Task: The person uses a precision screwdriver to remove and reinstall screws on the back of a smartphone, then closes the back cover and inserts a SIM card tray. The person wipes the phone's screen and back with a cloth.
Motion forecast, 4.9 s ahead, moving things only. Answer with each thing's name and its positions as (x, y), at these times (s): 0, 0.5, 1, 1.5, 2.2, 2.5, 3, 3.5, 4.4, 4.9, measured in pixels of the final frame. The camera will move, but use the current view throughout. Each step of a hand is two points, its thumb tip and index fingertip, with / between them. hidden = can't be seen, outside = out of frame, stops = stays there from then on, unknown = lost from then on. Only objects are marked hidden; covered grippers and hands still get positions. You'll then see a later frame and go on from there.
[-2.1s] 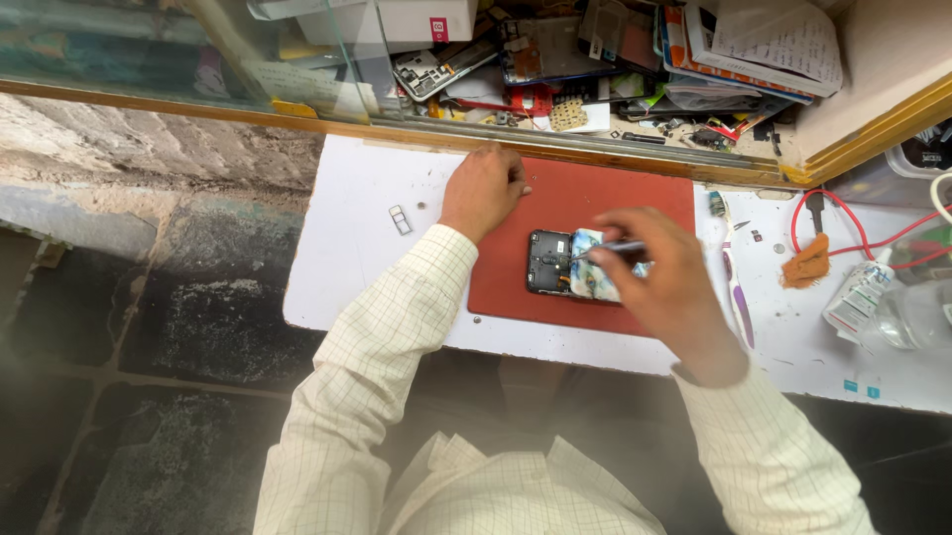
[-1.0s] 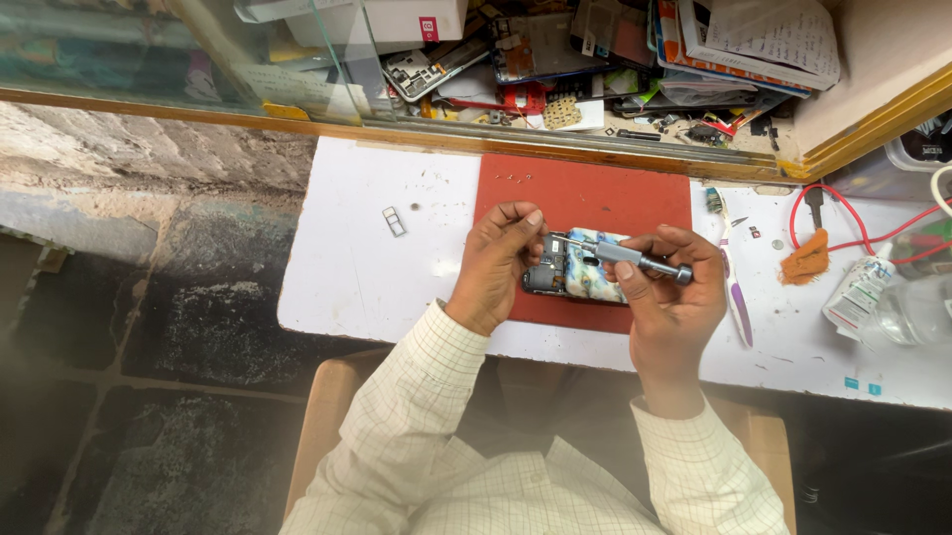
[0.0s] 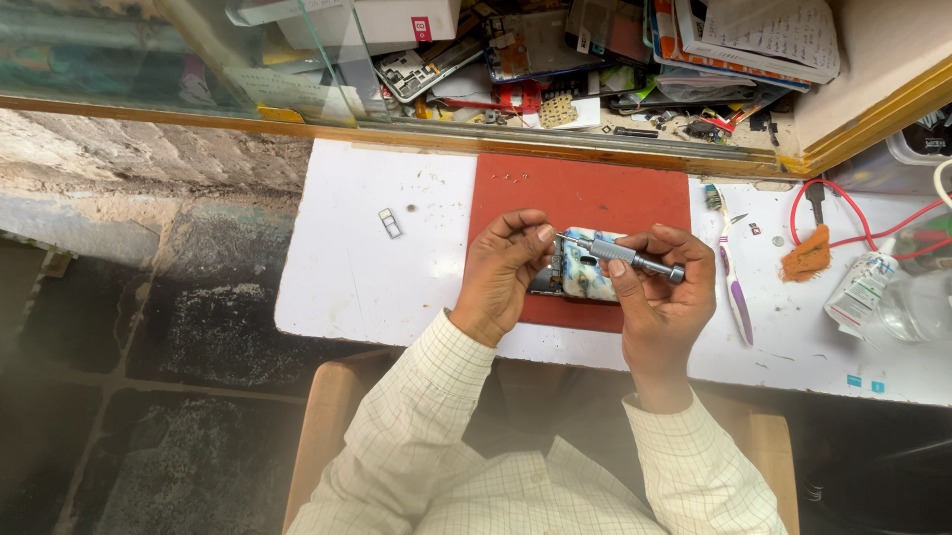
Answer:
silver precision screwdriver: (622, 254) (621, 254) (625, 254) (647, 243) (599, 216) (589, 213) (581, 209) stops
left hand: (542, 230)/(538, 217) (543, 227)/(535, 215) (546, 227)/(536, 214) (563, 229)/(557, 221) (554, 300)/(544, 260) (553, 298)/(545, 261) (557, 299)/(550, 263) (564, 309)/(565, 267) (561, 305)/(558, 270) (561, 304)/(558, 269)
right hand: (615, 264)/(655, 233) (614, 264)/(656, 232) (616, 263)/(663, 232) (639, 252)/(713, 253) (592, 232)/(629, 190) (580, 226)/(608, 187) (573, 224)/(591, 181) (573, 226)/(592, 182) (563, 218)/(589, 178) (559, 228)/(592, 183)

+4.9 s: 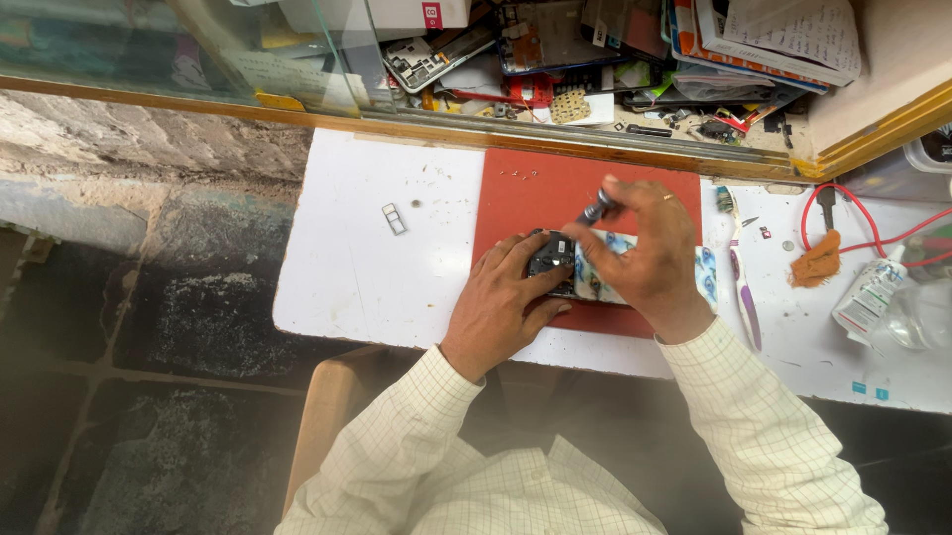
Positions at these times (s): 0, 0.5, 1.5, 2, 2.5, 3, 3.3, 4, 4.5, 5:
silver precision screwdriver: (592, 213) (587, 214) (593, 206) (588, 204) (588, 210) (608, 179) (552, 130) (556, 145) (570, 196) (592, 207)
left hand: (569, 309)/(566, 272) (567, 308)/(567, 270) (560, 299)/(559, 270) (531, 277)/(536, 266) (529, 279)/(536, 266) (523, 275)/(529, 263) (524, 274)/(528, 263) (498, 242)/(491, 223) (510, 224)/(522, 229) (511, 218)/(524, 232)
right hand: (570, 230)/(608, 185) (574, 234)/(606, 187) (577, 221)/(595, 172) (580, 220)/(589, 173) (579, 226)/(596, 180) (601, 187)/(639, 142) (549, 133)/(585, 90) (556, 147)/(596, 102) (566, 209)/(615, 159) (590, 217)/(652, 178)

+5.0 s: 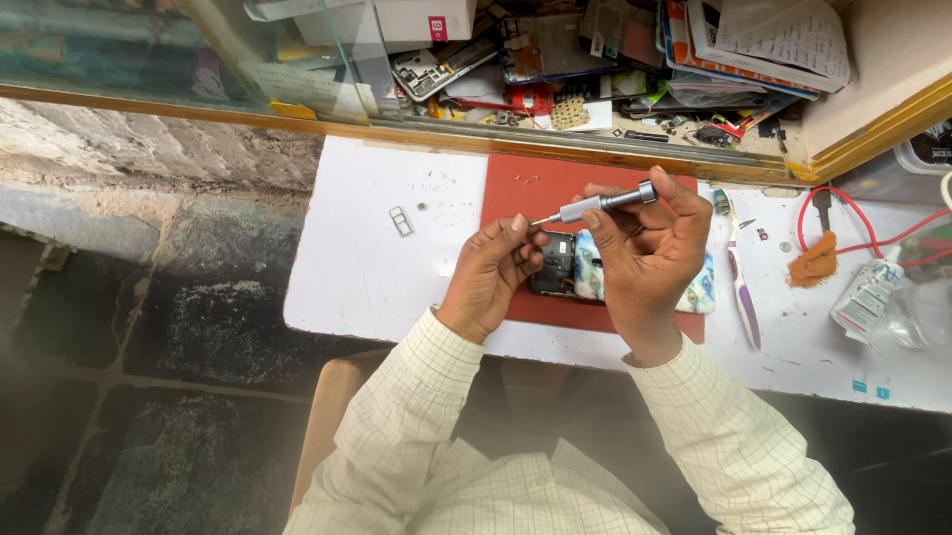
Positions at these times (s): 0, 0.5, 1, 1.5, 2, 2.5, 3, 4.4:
silver precision screwdriver: (593, 205) (596, 209) (601, 212) (610, 213) (598, 260) (581, 268) (575, 269) (548, 261)
left hand: (516, 218)/(529, 232) (521, 222)/(532, 232) (526, 225)/(538, 231) (520, 225)/(551, 230) (509, 304)/(534, 276) (503, 307)/(531, 277) stops
right hand: (592, 215)/(650, 176) (597, 220)/(652, 188) (597, 224)/(662, 194) (600, 230)/(674, 194) (591, 279)/(644, 242) (574, 286)/(618, 250) (570, 285)/(609, 250) (540, 296)/(558, 242)

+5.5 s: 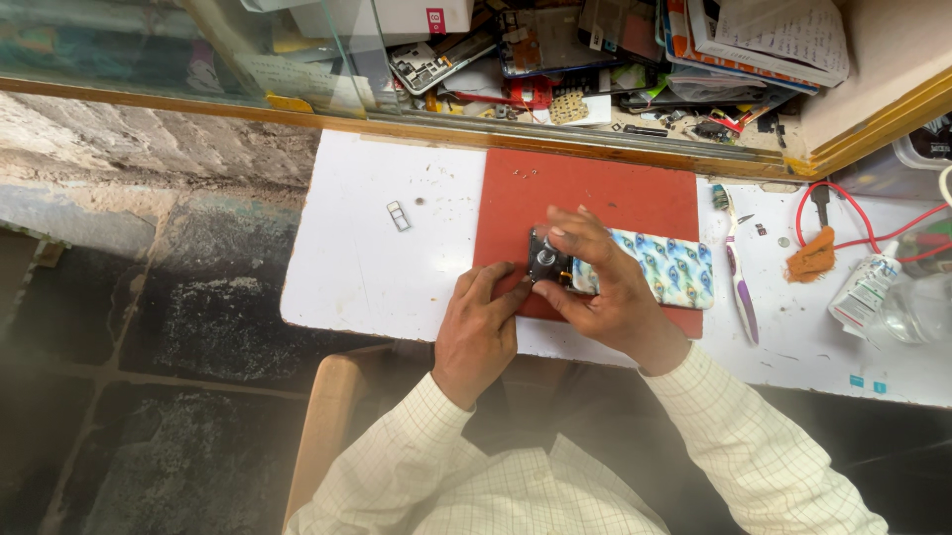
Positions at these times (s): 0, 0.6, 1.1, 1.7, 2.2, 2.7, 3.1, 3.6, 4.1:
silver precision screwdriver: (544, 260) (550, 260) (545, 258) (654, 247) (688, 248) (664, 203) (670, 211) (671, 216) (628, 226)
left hand: (506, 305)/(529, 280) (509, 305)/(530, 280) (508, 306)/(528, 283) (541, 300)/(539, 216) (509, 193)/(506, 183) (531, 174)/(523, 174) (528, 173)/(515, 171) (526, 225)/(515, 213) (533, 225)/(525, 217)
right hand: (546, 290)/(558, 244) (552, 273)/(560, 235) (540, 275)/(556, 238) (634, 265)/(705, 234) (668, 265)/(747, 240) (653, 214)/(729, 177) (658, 221)/(733, 187) (654, 230)/(742, 200) (610, 237)/(695, 219)

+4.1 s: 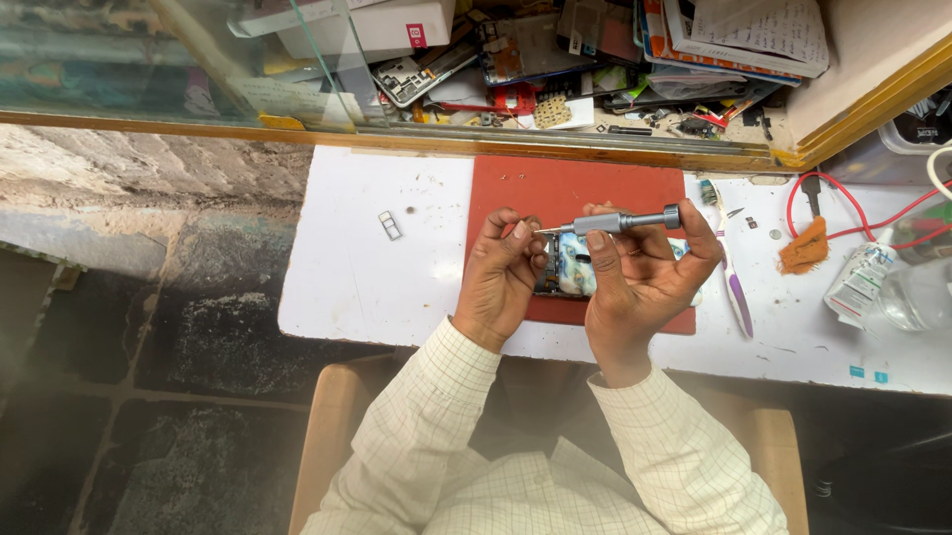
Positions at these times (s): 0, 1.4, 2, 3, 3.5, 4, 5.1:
silver precision screwdriver: (608, 223) (608, 234) (604, 236) (579, 248) (566, 247) (559, 245) (542, 240)
left hand: (520, 226)/(513, 219) (530, 232)/(527, 218) (530, 232)/(526, 220) (508, 283)/(529, 261) (497, 283)/(528, 259) (499, 283)/(526, 259) (488, 283)/(517, 263)
right hand: (591, 234)/(672, 214) (593, 246)/(674, 224) (589, 247)/(668, 228) (568, 264)/(622, 229) (558, 261)/(603, 226) (549, 260)/(589, 226) (538, 263)/(551, 221)

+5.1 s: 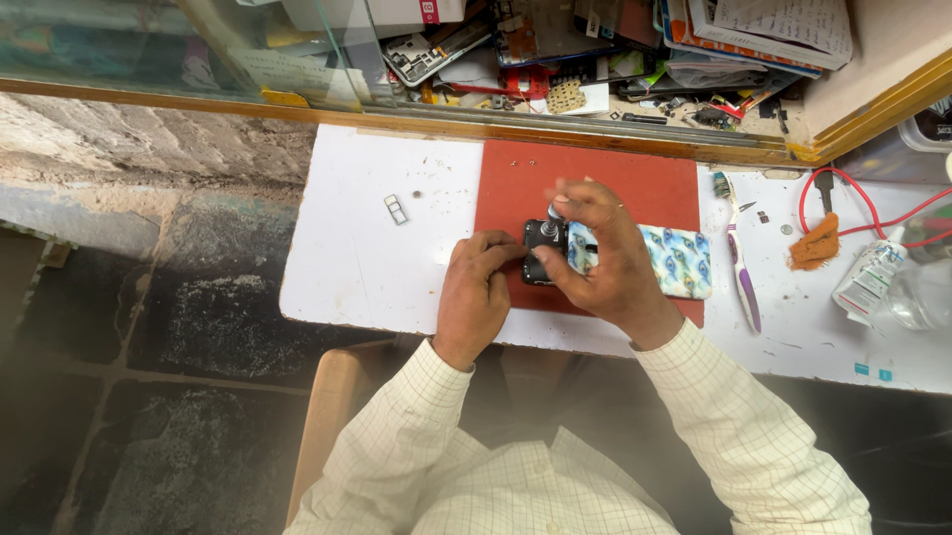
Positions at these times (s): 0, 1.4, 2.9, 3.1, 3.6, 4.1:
silver precision screwdriver: (550, 229) (542, 230) (633, 206) (622, 214) (598, 220) (596, 221)
left hand: (492, 272)/(522, 251) (492, 275)/(522, 253) (518, 217)/(517, 210) (519, 229)/(523, 218) (517, 232)/(518, 225) (526, 230)/(522, 218)
right hand: (545, 252)/(561, 210) (543, 244)/(552, 208) (630, 218)/(702, 187) (619, 225)/(691, 193) (595, 235)/(667, 203) (591, 236)/(661, 206)

